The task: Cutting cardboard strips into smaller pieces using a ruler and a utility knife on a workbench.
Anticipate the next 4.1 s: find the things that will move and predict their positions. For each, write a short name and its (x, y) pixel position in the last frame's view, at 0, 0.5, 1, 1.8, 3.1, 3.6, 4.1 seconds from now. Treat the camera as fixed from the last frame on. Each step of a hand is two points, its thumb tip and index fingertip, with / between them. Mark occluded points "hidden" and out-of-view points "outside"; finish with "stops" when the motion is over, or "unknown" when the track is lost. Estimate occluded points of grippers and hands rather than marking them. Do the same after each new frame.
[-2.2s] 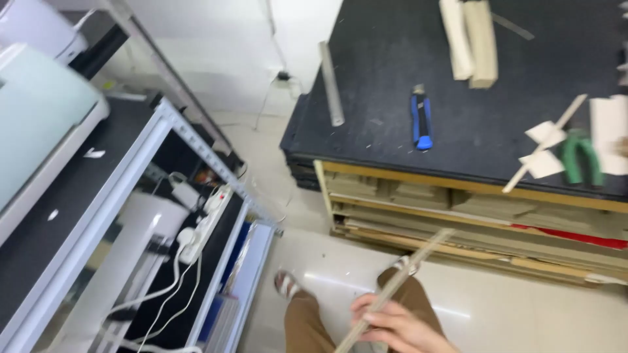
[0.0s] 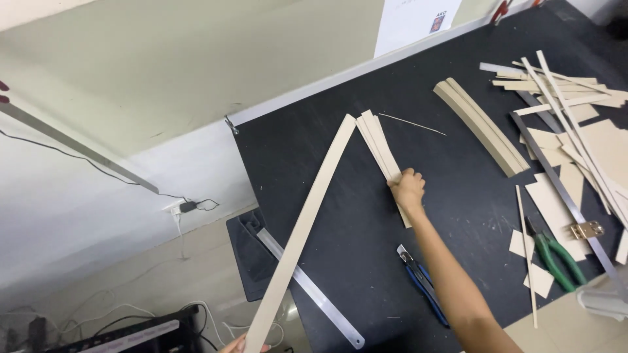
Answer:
long cardboard strip: hidden hidden (303, 260) (318, 205) hidden (372, 262) (401, 261)
long cardboard strip: hidden hidden (304, 261) (321, 203) (328, 190) stops
bundle of short pale cardboard strips: (386, 165) (414, 155) (448, 122) (446, 131) stops
short steel ruler: (310, 288) (310, 288) (310, 288) (314, 277) (489, 239) stops
blue utility knife: (423, 285) (423, 285) (423, 285) (423, 285) (451, 281) (504, 284) (504, 284)
long steel ruler with brass stop: (569, 204) (569, 204) (569, 204) (569, 204) (569, 204) (571, 200) (527, 180)
right hand: (389, 183)/(404, 174) (421, 168)/(415, 147) (458, 146)/(452, 122) (366, 331)/(353, 299) (456, 293)/(458, 268) (585, 252)/(609, 243) (456, 281)/(466, 275)

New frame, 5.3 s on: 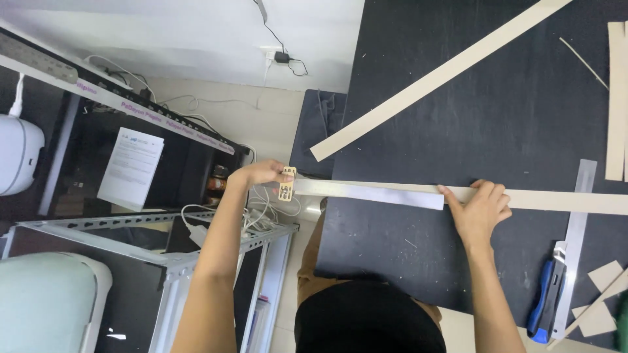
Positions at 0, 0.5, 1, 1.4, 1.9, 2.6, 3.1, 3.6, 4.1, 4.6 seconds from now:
long cardboard strip: (473, 197) (481, 194) (472, 193) (462, 193) (458, 191) (461, 189) (465, 191) (517, 181) (538, 173) (619, 198)
blue utility knife: (547, 292) (547, 292) (547, 292) (547, 292) (526, 254) (457, 224) (516, 214) (501, 208) (558, 208) outside
long steel ruler with brass stop: (339, 189) (338, 188) (343, 187) (339, 187) (334, 185) (335, 182) (350, 184) (339, 186) (335, 176) (309, 170)
left hand: (300, 185)/(293, 186) (296, 181)/(291, 185) (297, 179)/(292, 166) (419, 211)/(435, 197) (425, 209)/(438, 195) (428, 211)/(441, 194) (371, 186)/(361, 163) (351, 183)/(333, 167) (335, 171)/(326, 182) (302, 168)/(291, 180)
right hand: (444, 187)/(474, 190) (440, 191)/(473, 184) (440, 193)/(473, 184) (457, 194)/(483, 187) (508, 259)/(519, 256) (456, 238)/(455, 212) (490, 213)/(498, 211) (487, 193)/(497, 194) (531, 185)/(553, 192) outside

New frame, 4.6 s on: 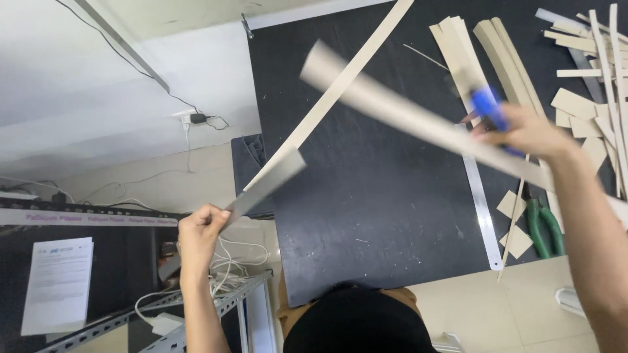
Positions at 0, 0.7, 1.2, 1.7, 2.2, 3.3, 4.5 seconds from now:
long cardboard strip: (471, 145) (395, 191) (395, 189) (387, 190) (384, 193) (381, 189) (392, 184)
blue utility knife: (489, 110) (413, 169) (378, 182) (369, 178) (370, 180) (392, 205) (367, 175)
long steel ruler with brass stop: (234, 211) (288, 228) (284, 222) (280, 223) stops
left hand: (228, 211)/(221, 226) (319, 219)/(304, 218) (315, 213)/(297, 201) (241, 230)/(234, 233) (234, 233)/(231, 235) (354, 224)/(362, 202) (295, 222)/(289, 215)
right hand: (480, 142)/(469, 125) (404, 177)/(415, 180) (369, 201)/(392, 184) (361, 200)/(390, 183) (364, 201)/(390, 184) (392, 218)/(401, 200) (360, 200)/(376, 191)

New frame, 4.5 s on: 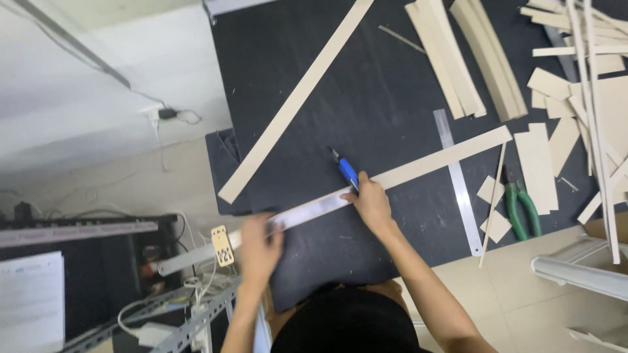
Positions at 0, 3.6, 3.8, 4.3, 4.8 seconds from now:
long cardboard strip: (375, 183) (448, 146) stops
long cardboard strip: (300, 93) (300, 93) (300, 93) (374, 122) (378, 144)
blue utility knife: (349, 174) (437, 174) stops
long steel ruler with brass stop: (259, 229) (320, 238) (341, 240) (300, 258) (235, 209)
left hand: (278, 228)/(271, 220) (304, 287)/(304, 260) (310, 288)/(316, 258) (258, 296)/(268, 269) (207, 253)/(203, 227)

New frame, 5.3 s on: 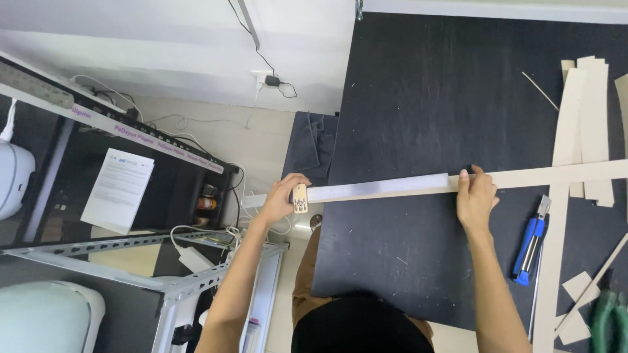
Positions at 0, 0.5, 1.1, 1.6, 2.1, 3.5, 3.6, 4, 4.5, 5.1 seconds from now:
long cardboard strip: (471, 181) (463, 182) (461, 180) (462, 180) (461, 180) outside (605, 196) (476, 188) (466, 185) (466, 178)
blue utility knife: (530, 241) (530, 241) (539, 227) (483, 201) (472, 205) outside outside (443, 181) (461, 176) (436, 170)
long steel ruler with brass stop: (343, 191) (340, 193) (337, 192) (337, 192) (337, 192) (306, 181) (286, 178) (304, 180) (335, 214) (327, 178)
left hand: (297, 207)/(311, 185) (295, 210)/(314, 180) (423, 207)/(440, 188) (428, 207)/(442, 188) (427, 207)/(442, 187) (282, 195)/(283, 198) (271, 192)/(273, 195) (287, 194)/(286, 199) (312, 217)/(311, 223) (307, 186)/(306, 188)
right hand: (465, 172)/(473, 170) (442, 182)/(470, 167) (513, 232)/(553, 235) (469, 227)/(481, 201) (464, 234)/(468, 205) outside (626, 235)/outside (455, 197)/(451, 180) (452, 198)/(460, 180) (429, 189)/(442, 174)

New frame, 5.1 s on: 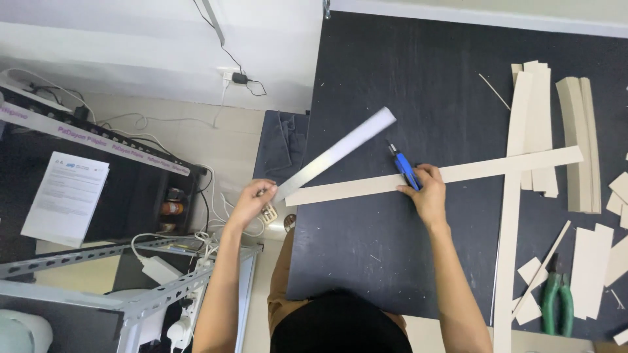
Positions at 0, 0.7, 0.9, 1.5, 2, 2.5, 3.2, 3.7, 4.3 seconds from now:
long cardboard strip: (509, 211) (509, 211) (509, 211) (509, 211) (509, 211) (509, 211) (509, 211) (509, 211) (525, 227)
long cardboard strip: (434, 176) (435, 177) (437, 176) (436, 176) (437, 174) (437, 175) (430, 178) (430, 178) (420, 180)
blue utility knife: (406, 170) (443, 167) (438, 165) (440, 164) (443, 193) (442, 206) (571, 314) (546, 319) (551, 333)
long steel ruler with brass stop: (299, 179) (318, 194) (319, 194) (317, 194) (319, 193) (319, 193) (315, 192) (379, 102) (389, 94)
left hand: (279, 189)/(279, 190) (297, 191)/(292, 178) (299, 190)/(295, 179) (385, 194)/(395, 181) (396, 194)/(409, 182) (394, 193)/(411, 180) (273, 192)/(262, 212) (356, 138)/(341, 107) (363, 197)/(376, 187)
right hand: (399, 187)/(411, 173) (422, 173)/(436, 169) (414, 182)/(434, 171) (417, 181)/(440, 168) (444, 208)/(445, 185) (445, 220)/(442, 196) (537, 306)/(549, 330) (518, 306)/(520, 324) (523, 322)/(526, 334)

